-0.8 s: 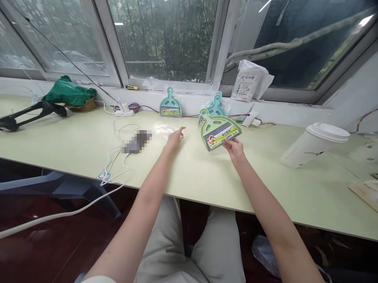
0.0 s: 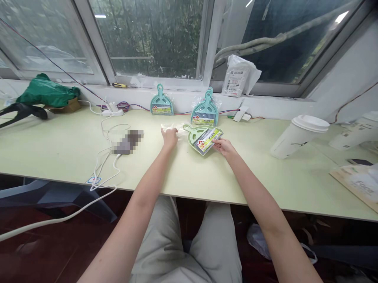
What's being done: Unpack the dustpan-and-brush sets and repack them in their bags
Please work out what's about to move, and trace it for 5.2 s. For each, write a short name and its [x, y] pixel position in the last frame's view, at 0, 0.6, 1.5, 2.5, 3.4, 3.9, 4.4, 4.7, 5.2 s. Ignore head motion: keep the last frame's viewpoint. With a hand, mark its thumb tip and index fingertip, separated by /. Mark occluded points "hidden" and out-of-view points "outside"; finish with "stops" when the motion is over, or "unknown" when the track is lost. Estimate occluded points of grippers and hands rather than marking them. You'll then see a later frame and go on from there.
green dustpan-and-brush set: [203, 138] [201, 139] [211, 122] [211, 121] [212, 120] [206, 124] [197, 131] [197, 131] [210, 120]
clear plastic bag: [173, 130] [171, 127] [205, 118] [204, 118] [205, 116] [202, 122] [189, 131] [191, 131] [206, 120]
left hand: [174, 137]/[178, 133] [176, 130]/[180, 128] [203, 127]/[207, 127] [204, 131]/[192, 124] [204, 132]/[204, 133] [206, 135]/[209, 128] [202, 135]/[205, 128] [206, 139]/[212, 132] [196, 124]/[183, 119]
right hand: [212, 141]/[213, 138] [210, 142]/[211, 139] [216, 131]/[219, 128] [217, 131]/[222, 128] [216, 131]/[221, 128] [212, 133]/[216, 130] [204, 136]/[208, 134] [204, 137]/[209, 135] [216, 130]/[220, 128]

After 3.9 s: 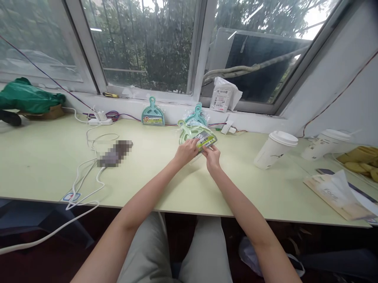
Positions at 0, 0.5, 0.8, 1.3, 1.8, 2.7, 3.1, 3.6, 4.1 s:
green dustpan-and-brush set: [197, 137] [188, 143] [187, 143] [200, 133] [200, 136] [187, 136] [193, 140] [197, 141] [183, 128]
clear plastic bag: [193, 135] [181, 143] [184, 143] [197, 134] [199, 138] [187, 138] [193, 142] [197, 141] [183, 128]
left hand: [196, 147]/[199, 141] [193, 147]/[196, 140] [196, 151]/[203, 144] [187, 136]/[174, 132] [196, 144]/[195, 140] [181, 143]/[183, 141] [185, 149]/[190, 147] [189, 145]/[186, 138] [168, 132]/[161, 123]
right hand: [202, 145]/[206, 143] [195, 148]/[198, 146] [195, 149]/[199, 147] [205, 142]/[209, 141] [206, 144]/[210, 143] [202, 151]/[202, 144] [208, 144]/[207, 144] [207, 148]/[209, 145] [189, 138]/[196, 136]

